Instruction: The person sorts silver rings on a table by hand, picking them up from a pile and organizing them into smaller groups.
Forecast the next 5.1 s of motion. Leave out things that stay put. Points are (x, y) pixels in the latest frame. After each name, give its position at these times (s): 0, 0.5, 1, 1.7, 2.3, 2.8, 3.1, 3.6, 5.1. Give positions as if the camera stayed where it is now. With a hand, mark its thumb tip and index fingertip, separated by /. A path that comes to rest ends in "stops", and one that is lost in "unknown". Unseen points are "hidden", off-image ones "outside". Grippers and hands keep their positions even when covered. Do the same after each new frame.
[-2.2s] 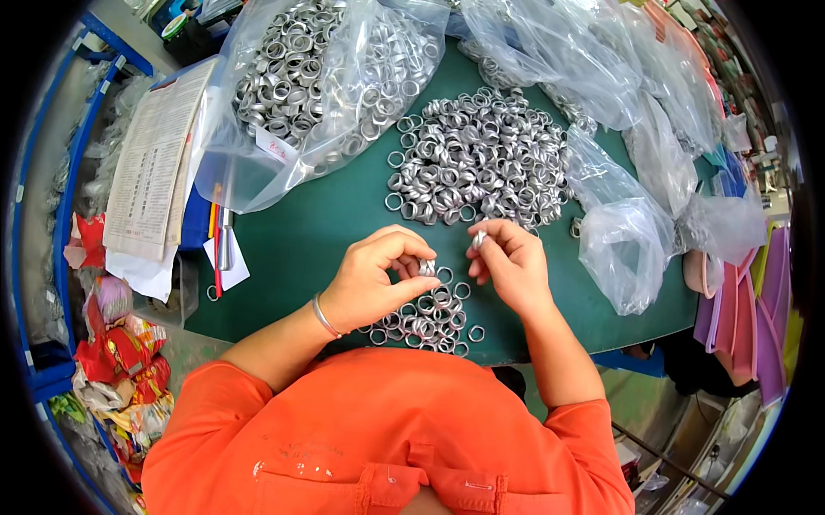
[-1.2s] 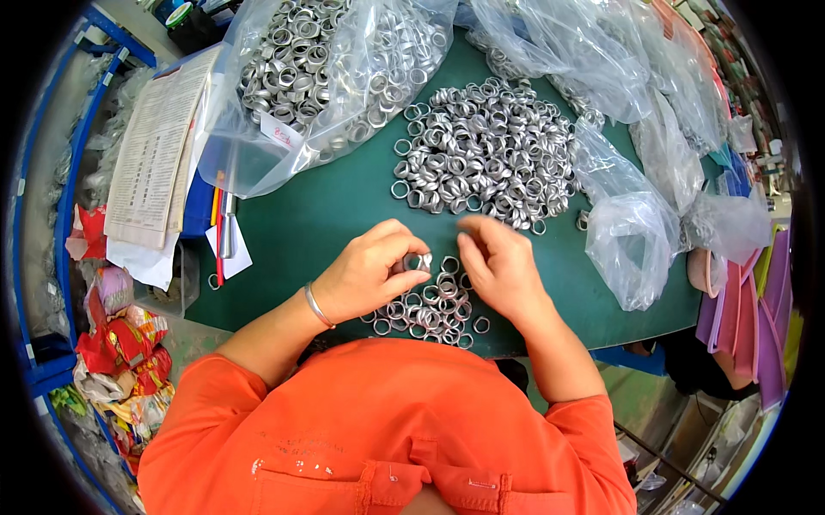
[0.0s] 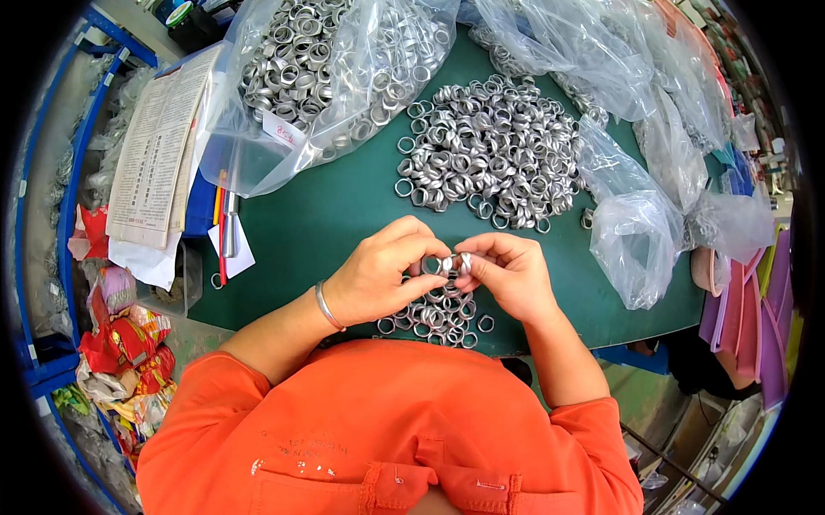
silver ring: (464, 263) (471, 260) (455, 263) (431, 267) hidden hidden hidden hidden hidden
silver ring: hidden hidden hidden (474, 250) (429, 244) (437, 246) (435, 247) hidden hidden
silver ring: hidden hidden hidden hidden hidden (469, 245) (464, 255) (424, 207) hidden
left hand: (437, 280)/(445, 253) (439, 285)/(448, 255) (415, 286)/(429, 266) (432, 283)/(441, 258) (430, 260)/(434, 233) (434, 261)/(441, 234) (436, 262)/(443, 234) (422, 213)/(427, 192) (431, 214)/(425, 200)
right hand: (465, 258)/(455, 248) (469, 256)/(451, 252) (460, 267)/(447, 248) (473, 247)/(463, 241) (469, 231)/(480, 229) (470, 264)/(492, 224) (471, 270)/(485, 230) (462, 241)/(452, 221) (457, 204)/(461, 189)

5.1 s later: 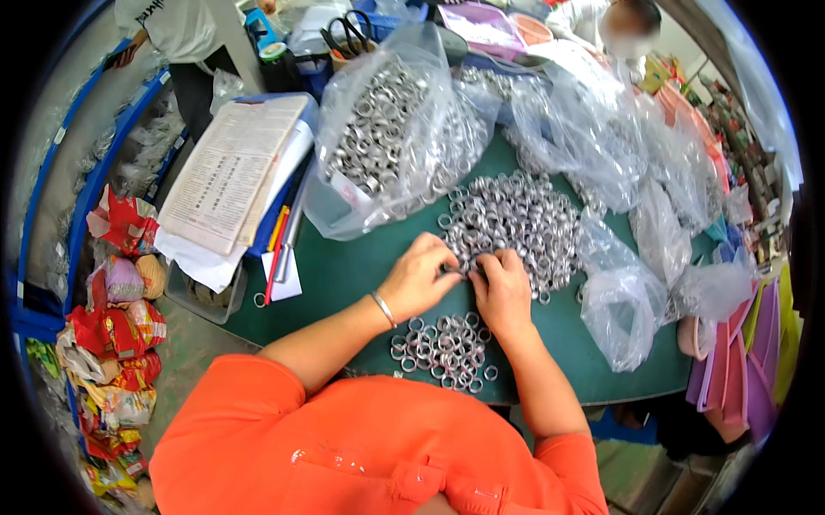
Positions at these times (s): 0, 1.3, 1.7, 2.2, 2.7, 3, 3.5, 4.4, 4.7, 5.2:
silver ring: hidden (493, 292) (479, 320) hidden hidden hidden hidden hidden hidden hidden
silver ring: hidden hidden (457, 267) (446, 263) (446, 279) (452, 291) (453, 299) hidden hidden hidden
silver ring: hidden hidden hidden hidden hidden hidden hidden (454, 274) (455, 296) (459, 308)
left hand: (456, 279)/(453, 267) (426, 280)/(423, 269) (460, 274)/(455, 263) (442, 261)/(440, 256) (447, 275)/(448, 271) (452, 289)/(454, 289) (455, 296)/(454, 294) (451, 283)/(455, 271) (457, 293)/(457, 290) (457, 307)/(458, 309)
right hand: (476, 274)/(481, 262) (495, 293)/(497, 286) (486, 319)/(485, 310) (484, 268)/(483, 260) (482, 284)/(479, 274) (478, 299)/(482, 288) (463, 336)/(457, 331) (483, 297)/(478, 293) (488, 304)/(480, 299) (484, 306)/(477, 305)

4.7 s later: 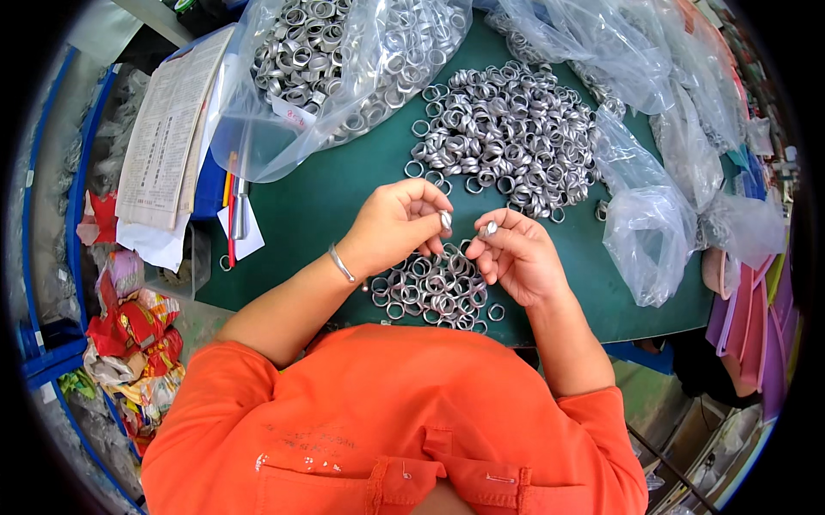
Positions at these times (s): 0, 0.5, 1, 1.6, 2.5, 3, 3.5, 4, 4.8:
silver ring: (489, 229) (487, 238) (484, 246) hidden hidden hidden hidden hidden hidden
silver ring: (445, 220) (450, 237) hidden hidden hidden hidden hidden hidden hidden
silver ring: hidden hidden hidden (441, 195) (438, 223) (441, 231) (432, 225) hidden hidden
silver ring: hidden hidden hidden (468, 203) (465, 226) (469, 236) (471, 214) hidden hidden
silver ring: hidden hidden hidden hidden hidden hidden hidden (415, 173) (428, 221)
silver ring: hidden hidden hidden hidden hidden hidden hidden (448, 193) (454, 248)
left hand: (446, 217)/(446, 212) (446, 236)/(449, 237) (426, 257)/(430, 252) (436, 209)/(437, 199) (437, 219)/(438, 211) (445, 224)/(442, 215) (429, 224)/(429, 220) (415, 186)/(409, 173) (427, 215)/(431, 205)
right hand: (487, 227)/(477, 222) (482, 232)/(473, 230) (479, 241)/(471, 239) (472, 210)/(475, 201) (471, 227)/(463, 211) (468, 231)/(458, 223) (476, 211)/(466, 201) (455, 191)/(461, 192) (459, 244)/(456, 235)

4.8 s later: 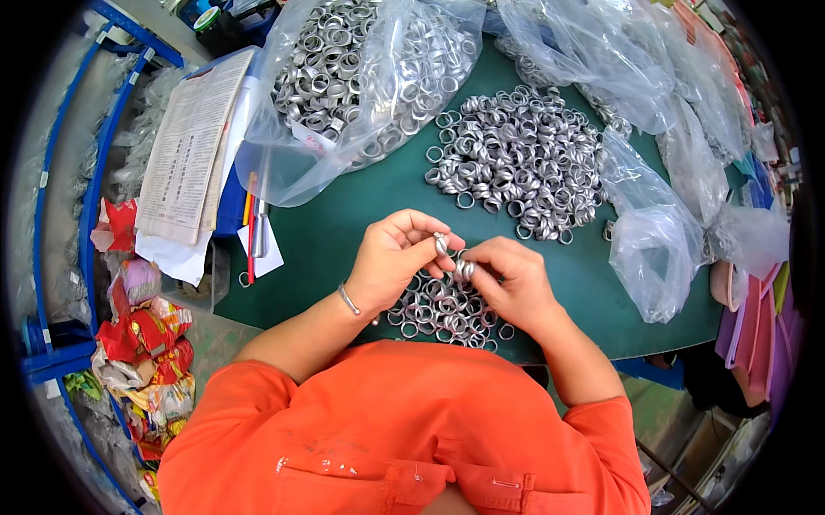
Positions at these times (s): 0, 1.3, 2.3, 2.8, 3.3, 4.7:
silver ring: (465, 269) (494, 263) (501, 265) (500, 280) (494, 289) (504, 276)
silver ring: hidden (477, 248) (484, 250) (482, 262) (474, 275) (455, 287)
silver ring: hidden (451, 195) (455, 210) (466, 257) hidden hidden
left hand: (441, 238)/(444, 228) (444, 195)/(445, 189) (452, 217)/(453, 205) (455, 254)/(463, 247) (464, 282)/(475, 265) (449, 294)/(456, 283)
right hand: (471, 266)/(468, 257) (483, 262)/(477, 254) (488, 263)/(483, 254) (489, 276)/(483, 268) (484, 284)/(475, 277) (501, 267)/(499, 269)

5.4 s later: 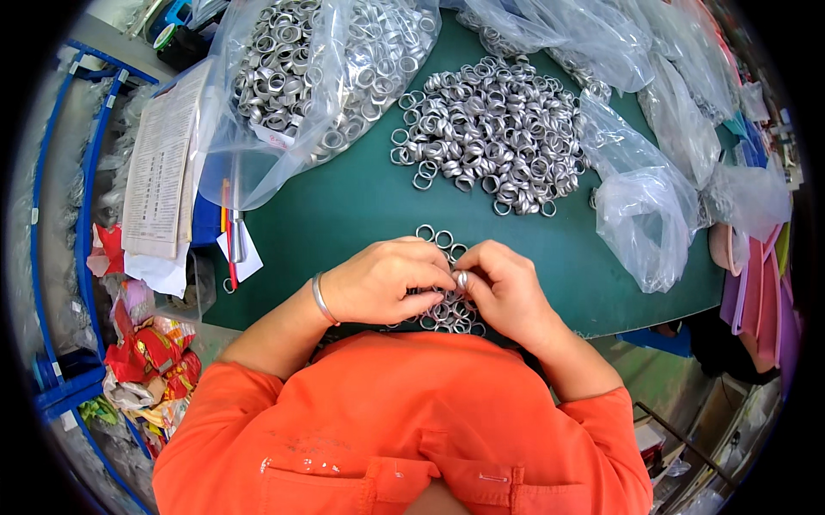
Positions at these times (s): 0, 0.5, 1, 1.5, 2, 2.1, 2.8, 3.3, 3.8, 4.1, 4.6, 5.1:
silver ring: hidden (425, 175) (414, 176) (441, 227) (446, 240) (450, 252) hidden hidden hidden hidden hidden hidden
silver ring: hidden hidden (472, 204) (473, 230) (472, 257) (476, 261) (503, 235) (484, 267) (487, 271) (487, 271) (487, 271) hidden
silver ring: hidden hidden hidden hidden hidden hidden (412, 185) (468, 225) (472, 230) (472, 229) (471, 234) hidden
silver ring: hidden hidden hidden hidden hidden hidden hidden hidden (503, 203) (501, 217) (520, 237) (521, 254)
left hand: (436, 285)/(448, 280) (426, 189)/(415, 182) (405, 187)/(403, 175) (442, 222)/(438, 214) (447, 238)/(439, 238) (444, 247)/(441, 245) (417, 193)/(416, 174) (456, 231)/(459, 225) (456, 234)/(456, 229) (457, 240)/(454, 232) (469, 246)/(474, 227) (480, 245)/(482, 230)
right hand: (466, 273)/(465, 267) (472, 206)/(479, 203) (474, 203)/(472, 190) (478, 226)/(469, 215) (480, 250)/(472, 238) (481, 258)/(475, 247) (505, 233)/(500, 221) (497, 254)/(491, 244) (503, 218)/(511, 214) (507, 226)/(516, 222) (520, 232)/(515, 221) (518, 247)/(509, 243)

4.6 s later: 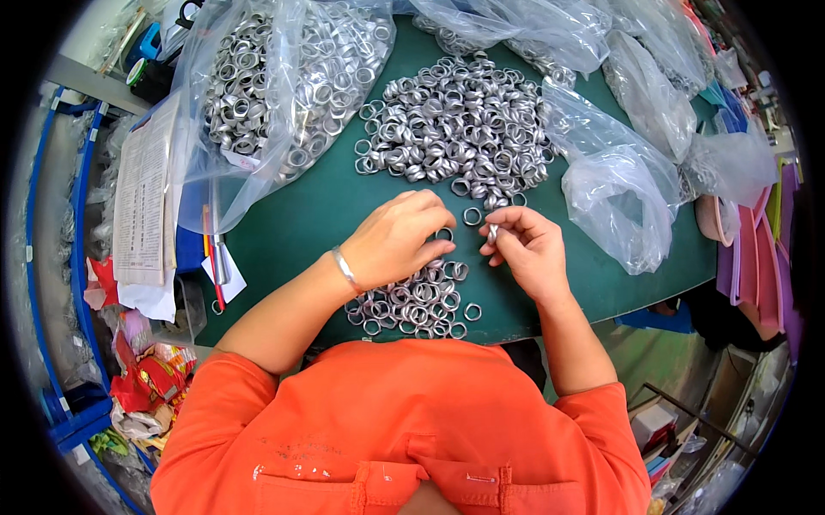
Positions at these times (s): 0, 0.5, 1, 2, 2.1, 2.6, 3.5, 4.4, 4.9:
silver ring: (492, 233) (494, 250) (433, 239) hidden hidden hidden hidden hidden hidden
silver ring: (472, 216) (472, 216) (471, 216) (478, 249) (473, 252) (444, 236) (446, 241) hidden hidden
silver ring: hidden hidden hidden (496, 214) (496, 214) (496, 214) (469, 252) (493, 251) (475, 265)
left hand: (442, 247)/(445, 229) (451, 246)/(452, 231) (436, 233)/(434, 226) (450, 258)/(454, 237) (456, 262)/(459, 238) (438, 235)/(453, 194) (438, 242)/(446, 226) (413, 3)/outside (439, 188)/(443, 181)
right hand: (492, 228)/(486, 218) (491, 243)/(481, 241) (475, 224)/(478, 210) (475, 247)/(475, 240) (473, 247)/(475, 240) (501, 216)/(509, 212) (470, 247)/(468, 235) (492, 245)/(486, 234) (482, 261)/(479, 252)

